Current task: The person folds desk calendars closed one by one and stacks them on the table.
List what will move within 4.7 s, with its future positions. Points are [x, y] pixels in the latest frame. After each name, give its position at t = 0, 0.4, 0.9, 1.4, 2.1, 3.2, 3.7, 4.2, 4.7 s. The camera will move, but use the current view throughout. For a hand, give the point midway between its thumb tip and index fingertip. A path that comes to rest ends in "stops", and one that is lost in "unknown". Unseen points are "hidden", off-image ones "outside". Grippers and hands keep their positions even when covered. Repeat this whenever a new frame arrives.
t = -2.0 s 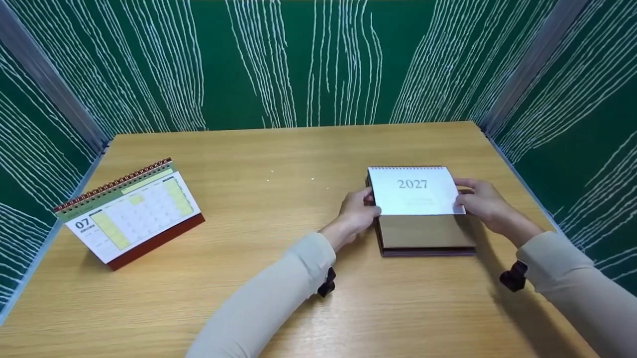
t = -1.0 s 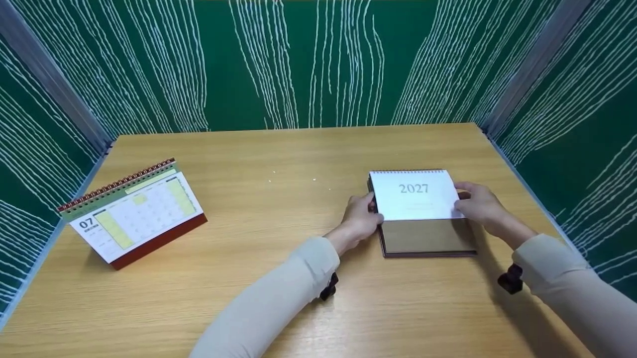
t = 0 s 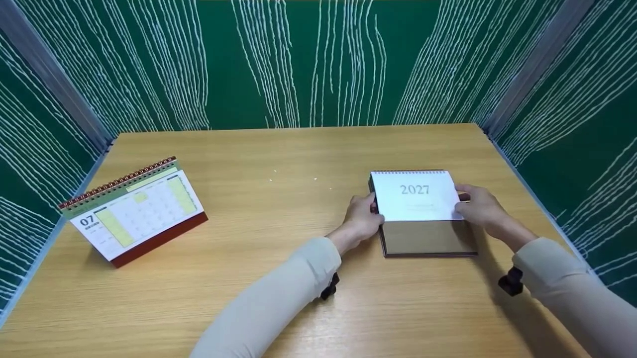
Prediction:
left hand: [391, 201] [388, 202] [338, 187] [273, 183] [207, 190] [121, 212] [97, 223] [103, 222] [104, 220]
right hand: [469, 196] [464, 189] [419, 180] [371, 175] [313, 175] [275, 182] [251, 177] [216, 173] [196, 165]

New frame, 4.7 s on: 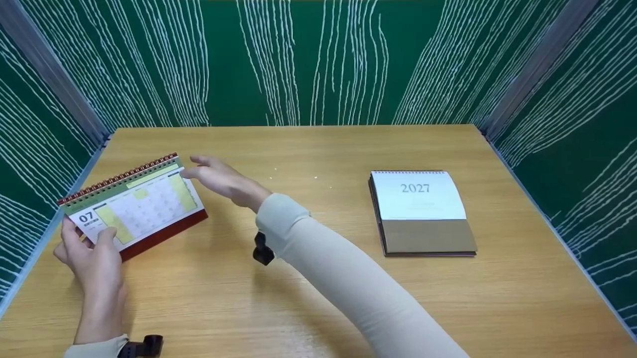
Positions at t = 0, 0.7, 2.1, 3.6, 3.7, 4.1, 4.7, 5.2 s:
left hand: [104, 217] [106, 216] [86, 213] [88, 215] [87, 217] [85, 215] [95, 213] [97, 216]
right hand: [198, 162] [189, 160] [184, 145] [190, 159] [191, 159] [192, 159] [196, 167] [200, 167]

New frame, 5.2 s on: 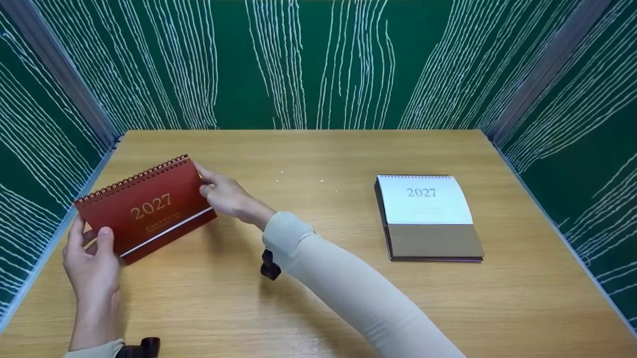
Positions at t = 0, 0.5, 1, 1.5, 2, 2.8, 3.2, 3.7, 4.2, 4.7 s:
red 2027 desk calendar: [148, 209] [154, 208] [183, 202] [237, 193] [287, 190] [324, 194] stops
left hand: [108, 216] [113, 213] [142, 198] [198, 180] [250, 172] [292, 173] [294, 175] stops
right hand: [209, 169] [216, 168] [244, 160] [297, 157] [346, 158] [381, 167] stops

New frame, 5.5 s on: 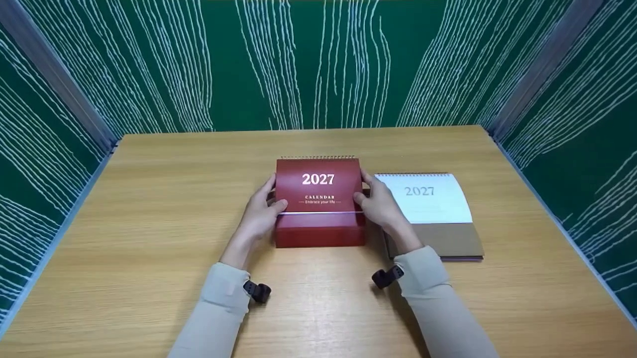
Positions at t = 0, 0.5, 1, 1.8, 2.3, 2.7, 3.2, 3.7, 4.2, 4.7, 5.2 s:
red 2027 desk calendar: [320, 202] [318, 205] [317, 210] [315, 213] stops
left hand: [293, 184] [293, 188] [292, 192] [293, 194] [294, 191] [292, 186] [304, 183] [311, 190] [312, 194] stops
right hand: [370, 176] [368, 180] [365, 186] [362, 189] [361, 188] [356, 179] [343, 177] [337, 185] [337, 190] stops

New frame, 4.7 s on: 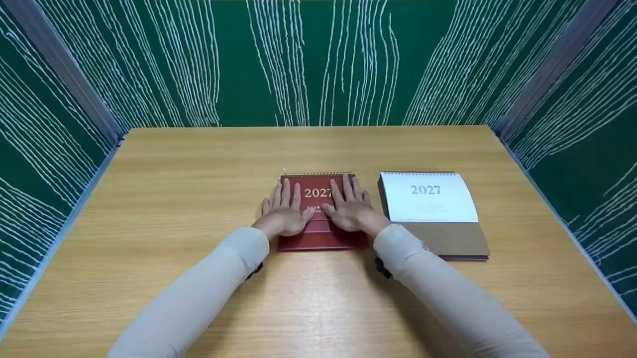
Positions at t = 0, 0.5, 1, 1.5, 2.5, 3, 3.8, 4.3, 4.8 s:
left hand: [318, 193] [319, 194] [319, 194] [317, 195] [299, 184] [293, 187] [296, 192] [298, 193] [293, 186]
right hand: [340, 189] [339, 188] [340, 189] [340, 189] [367, 179] [370, 185] [361, 188] [361, 187] [359, 182]

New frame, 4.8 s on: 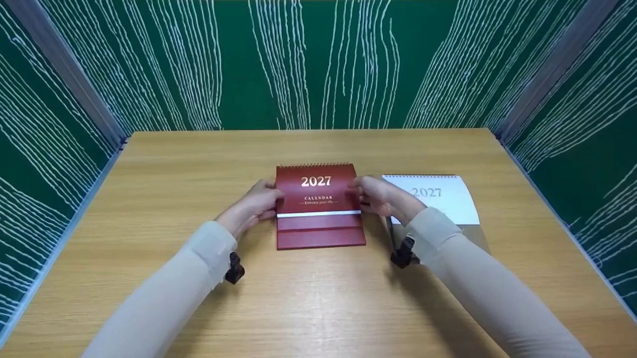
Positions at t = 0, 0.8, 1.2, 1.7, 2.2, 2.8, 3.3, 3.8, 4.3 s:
red 2027 desk calendar: [318, 205] [330, 181] [356, 183] [399, 193] [430, 202] [440, 208] [437, 211] [435, 214] hidden
left hand: [295, 189] [301, 162] [324, 165] [366, 176] [395, 189] [406, 196] [403, 199] [402, 202] unknown
right hand: [360, 185] [383, 155] [409, 155] [447, 165] [475, 177] [484, 184] [482, 186] [480, 190] unknown

